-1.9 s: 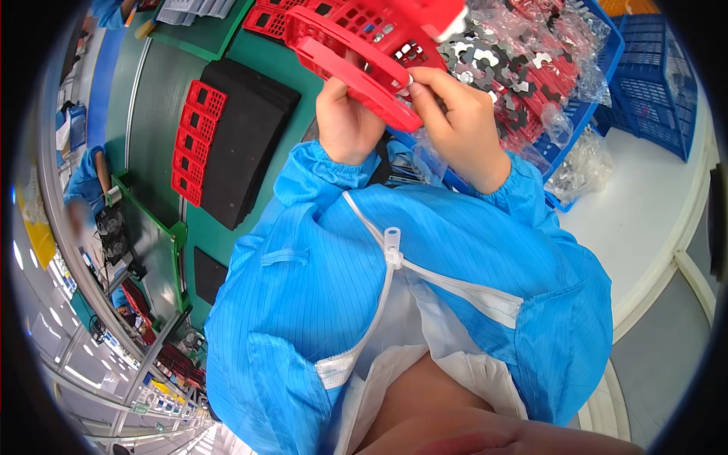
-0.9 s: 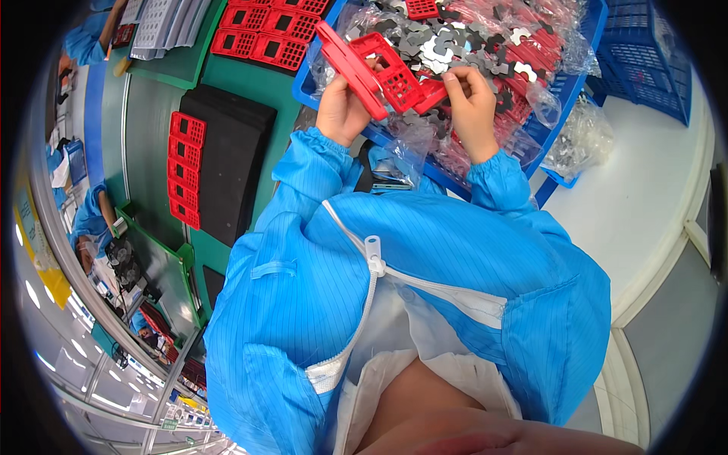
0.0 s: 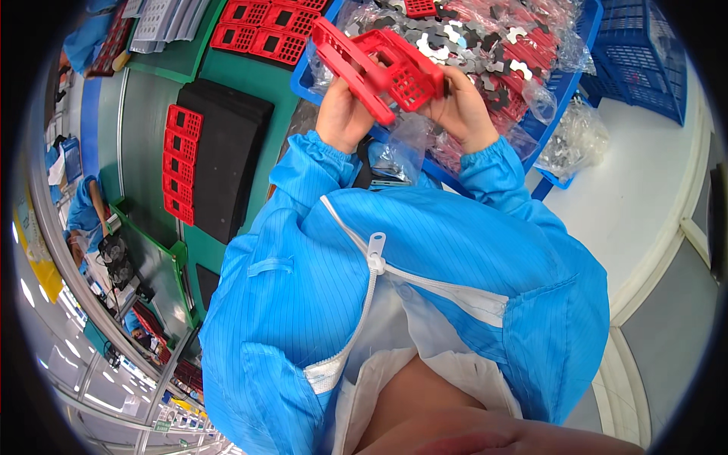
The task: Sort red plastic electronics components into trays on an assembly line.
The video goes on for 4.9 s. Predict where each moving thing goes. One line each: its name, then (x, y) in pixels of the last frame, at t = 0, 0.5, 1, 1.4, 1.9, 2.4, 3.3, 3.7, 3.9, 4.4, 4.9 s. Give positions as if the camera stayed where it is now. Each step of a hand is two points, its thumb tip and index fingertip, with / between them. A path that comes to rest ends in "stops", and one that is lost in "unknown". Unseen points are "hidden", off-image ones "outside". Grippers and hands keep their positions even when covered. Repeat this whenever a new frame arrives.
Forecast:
red plastic phone shell: (395, 71) (381, 95) (381, 91) (317, 88) (277, 152) (228, 224) (207, 232) stops
red plastic phone shell: (419, 63) (427, 37) (373, 50) (323, 59) (270, 116) (227, 189) (204, 209) (204, 209) (204, 209) (204, 209) (213, 202)
red plastic phone shell: (351, 80) (328, 110) (331, 109) (282, 114) (262, 185) (226, 240) (225, 250) (186, 192) (221, 166) (226, 153) (230, 164)
red plastic phone shell: (350, 53) (330, 77) (322, 82) (270, 89) (241, 168) (204, 232) (223, 199) (244, 122) (252, 109) (247, 98) (237, 135)
left hand: (351, 62)/(369, 56) (344, 79)/(363, 69) (349, 74)/(354, 61) (294, 80)/(300, 68) (248, 158)/(255, 145) (214, 233)/(216, 225) (210, 244)/(211, 230) (194, 199)/(187, 186) (233, 183)/(233, 168) (242, 160)/(228, 149) (247, 216)/(216, 206)
right hand: (444, 64)/(414, 65) (444, 49)/(445, 30) (412, 80)/(417, 75) (435, 57)/(450, 62) (286, 112)/(274, 94) (228, 172)/(225, 181) (210, 189)/(212, 187) (234, 116)/(230, 93) (251, 104)/(245, 77) (250, 101)/(256, 69) (279, 135)/(232, 142)

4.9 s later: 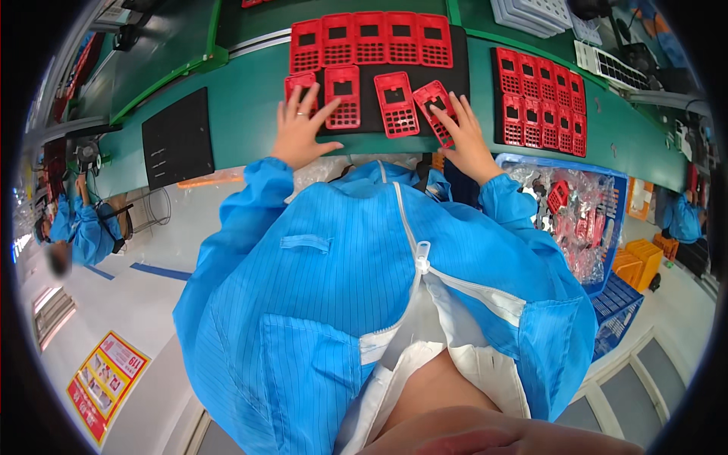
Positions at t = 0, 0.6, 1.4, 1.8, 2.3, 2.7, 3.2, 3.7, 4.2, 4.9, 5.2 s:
red plastic phone shell: (300, 93) (311, 86) (308, 103) (308, 103) (308, 103) (308, 103) (308, 103) (308, 103) (308, 103) (308, 103) (397, 105)
red plastic phone shell: (342, 97) (337, 105) (339, 100) (339, 100) (339, 100) (339, 100) (339, 100) (339, 100) (339, 100) (339, 100) (429, 103)
red plastic phone shell: (396, 105) (369, 109) (373, 99) (373, 99) (373, 99) (373, 99) (373, 99) (373, 99) (373, 99) (373, 99) (463, 104)
red plastic phone shell: (438, 110) (401, 90) (407, 99) (407, 99) (407, 99) (407, 99) (407, 99) (407, 99) (407, 99) (407, 99) (491, 109)
red plastic phone shell: hidden hidden (558, 187) (561, 231) (516, 220) (518, 195) (513, 182) (484, 127) (443, 96) (450, 104) (510, 114)
red plastic phone shell: hidden hidden hidden (557, 236) (513, 239) (517, 231) (510, 221) (468, 209) (280, 115) (282, 102) (375, 98)
black foam tray: (375, 77) (375, 77) (375, 77) (375, 77) (375, 77) (375, 77) (375, 77) (375, 77) (375, 77) (377, 80) (447, 79)
clear plastic bag: hidden hidden (562, 184) (572, 217) (538, 242) (545, 245) hidden hidden hidden hidden hidden
left hand: (339, 143)/(341, 103) (340, 135)/(343, 101) (432, 165)/(444, 146) (515, 202)/(520, 187) (528, 223)/(522, 219) (525, 206)/(516, 196) (518, 186)/(513, 189) (469, 176)/(458, 196) (273, 92)/(284, 89) (281, 85)/(295, 75) (354, 76)/(367, 66)
right hand: (446, 149)/(434, 109) (379, 138)/(390, 92) (550, 182)/(566, 183) (571, 217)/(564, 213) (536, 230)/(533, 221) (533, 234)/(522, 233) (528, 229)/(533, 227) (490, 137)/(491, 126) (448, 97)/(461, 91) (472, 85)/(478, 95) (532, 96)/(530, 100)

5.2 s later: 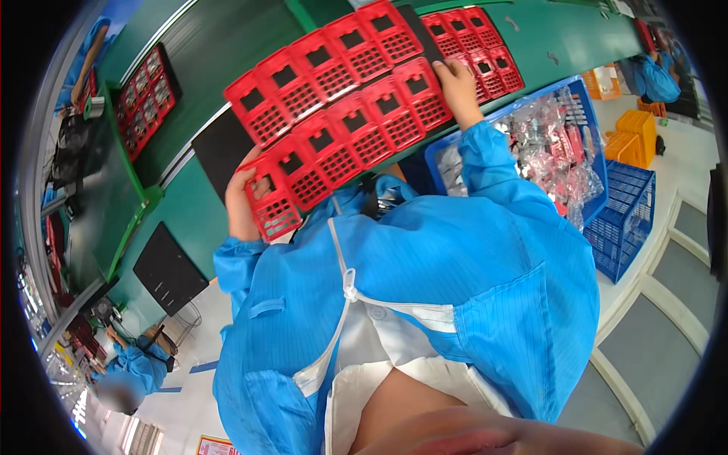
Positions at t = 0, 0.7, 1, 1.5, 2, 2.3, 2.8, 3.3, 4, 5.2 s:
red plastic phone shell: (301, 173) (424, 105) stops
red plastic phone shell: (330, 150) (443, 89) stops
red plastic phone shell: (362, 130) (466, 78) stops
red plastic phone shell: (394, 114) (485, 73) stops
red plastic phone shell: (423, 94) (503, 64) stops
red plastic phone shell: (271, 199) (290, 147) (204, 153) (211, 156) stops
black foam tray: (341, 105) (447, 59) (447, 59) hidden hidden hidden hidden hidden hidden hidden
red plastic phone shell: hidden hidden hidden hidden (486, 246) (480, 241) (510, 249) (512, 225) (503, 242) (373, 271)
red plastic phone shell: hidden hidden hidden hidden hidden hidden (500, 253) (516, 208) (516, 217) (367, 233)
clear plastic bag: hidden hidden hidden hidden (483, 248) (475, 246) (509, 244) (512, 229) (508, 248) hidden
left hand: (254, 168)/(262, 144) (273, 121)/(276, 113) (188, 135)/(183, 132) (199, 178)/(187, 173) (415, 223)/(426, 211) (450, 245)/(457, 235) (501, 226)/(499, 209) (505, 215)/(500, 202) (507, 220)/(502, 212) (368, 253)/(374, 239)
right hand: (436, 63)/(437, 66) (444, 75)/(443, 69) (349, 157)/(343, 151) (397, 221)/(396, 215) (494, 220)/(495, 220) (473, 254)/(485, 236) (513, 235)/(505, 230) (507, 240)/(501, 243) (531, 215)/(519, 212) (415, 264)/(409, 266)

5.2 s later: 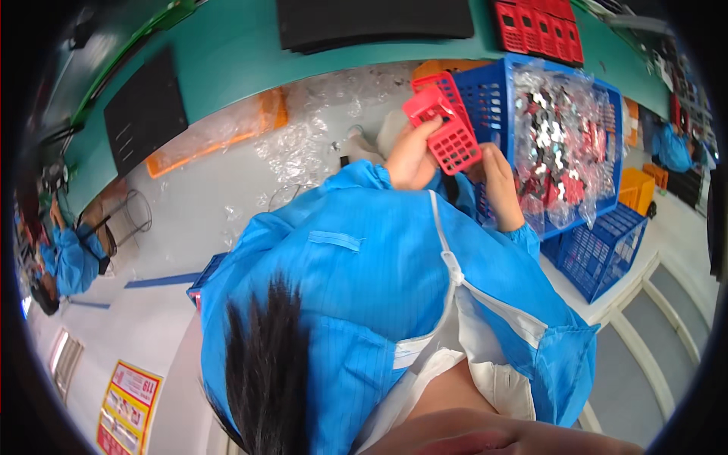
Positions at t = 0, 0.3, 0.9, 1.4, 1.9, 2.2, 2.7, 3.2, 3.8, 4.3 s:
red plastic phone shell: (444, 131) (439, 138) (345, 134) (358, 154) (364, 150) (352, 147) (314, 76) (259, 131) (272, 135) (305, 128)
red plastic phone shell: (441, 97) (442, 100) (328, 111) (345, 138) (354, 122) (347, 111) hidden hidden hidden hidden
round wooden-top stool: hidden (274, 253) (274, 253) (274, 253) (274, 253) (274, 253) (274, 253) (274, 253) (277, 254) (308, 253)
left hand: (435, 118)/(442, 109) (432, 116)/(438, 105) (337, 126)/(338, 112) (349, 148)/(351, 140) (355, 136)/(357, 128) (342, 126)/(345, 116) (335, 103)/(310, 84) (284, 241)/(280, 240) (276, 230)/(271, 224) (324, 221)/(318, 218)
right hand: (478, 153)/(467, 157) (470, 153)/(459, 145) (501, 145)/(521, 139) (504, 155)/(520, 145) (499, 151)/(517, 142) (509, 92)/(517, 83) (327, 103)/(317, 87) (284, 128)/(279, 124) (290, 130)/(296, 123) (331, 126)/(330, 119)

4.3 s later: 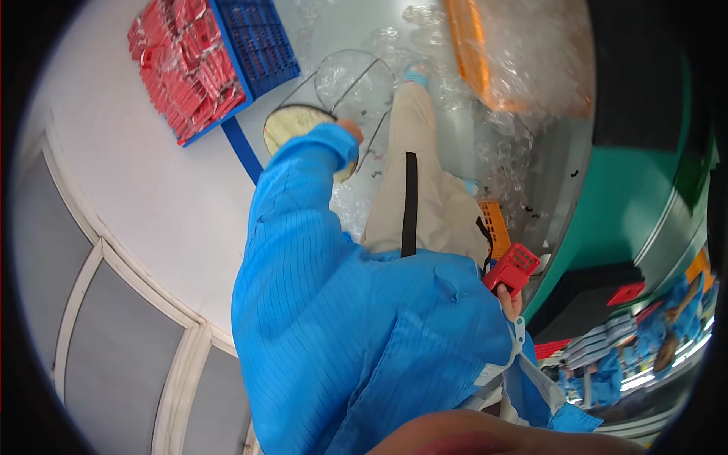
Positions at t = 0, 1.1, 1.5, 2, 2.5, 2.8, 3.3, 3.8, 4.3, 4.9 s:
red plastic phone shell: (511, 271) (514, 285) (485, 256) (454, 288) (462, 286) (479, 276) (488, 297) (514, 357) (584, 331) (588, 335)
red plastic phone shell: hidden hidden (496, 248) (479, 275) (490, 269) (505, 254) (513, 281) (553, 330) (603, 301) (611, 306)
round wooden-top stool: (309, 142) (427, 154) hidden hidden hidden hidden hidden hidden hidden hidden
left hand: (355, 153)/(356, 138) (428, 179)/(429, 166) (429, 122)/(430, 126) (430, 133)/(433, 128) (462, 283)/(482, 275) (486, 271)/(495, 265) (493, 296)/(506, 287) (556, 337)/(560, 335) (609, 297)/(628, 305) (604, 297)/(614, 296)
right hand: (503, 290)/(507, 274) (498, 290)/(501, 279) (482, 254)/(486, 248) (459, 283)/(466, 277) (474, 287)/(485, 280) (469, 287)/(466, 281) (469, 289)/(478, 282) (495, 356)/(506, 349) (575, 315)/(588, 329) (585, 320)/(597, 326)

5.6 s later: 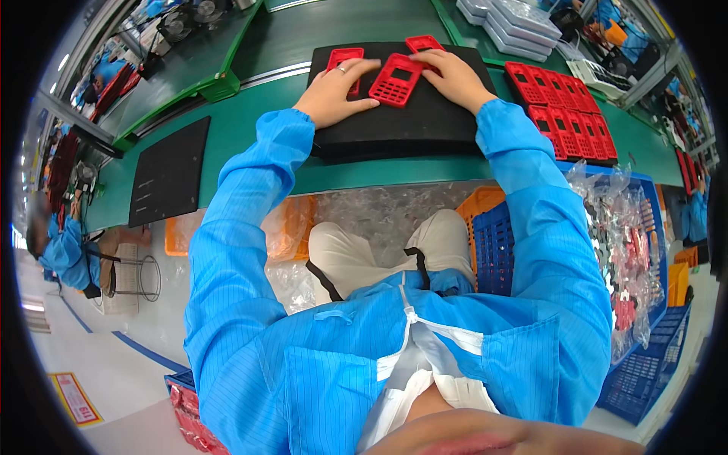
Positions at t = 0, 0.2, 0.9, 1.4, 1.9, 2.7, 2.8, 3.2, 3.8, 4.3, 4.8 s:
red plastic phone shell: (425, 49) (411, 58) (403, 58) stops
red plastic phone shell: (396, 80) (374, 64) (370, 60) stops
stack of red phone shells: hidden hidden hidden (633, 237) (636, 241) (642, 194) (604, 195) (580, 223) (504, 313) (491, 281) (492, 283)
clear plastic bag: hidden hidden hidden hidden (634, 241) (644, 182) (609, 178) (590, 211) (613, 263) hidden hidden
left hand: (372, 98)/(376, 73) (368, 88)/(366, 69) (395, 153)/(412, 112) (443, 231)/(455, 208) (432, 220)/(436, 205) (620, 189)/(611, 165) (616, 184)/(614, 179) (581, 197)/(594, 210) (518, 276)/(541, 290) (499, 267)/(507, 258) (498, 276)/(506, 265)
right hand: (426, 73)/(416, 59) (405, 80)/(399, 55) (585, 143)/(583, 123) (631, 246)/(642, 240) (633, 251)/(645, 253) (642, 216)/(640, 199) (610, 216)/(608, 201) (624, 223)/(625, 222) (651, 213)/(650, 216) (635, 222)/(637, 207) (605, 233)/(610, 226)

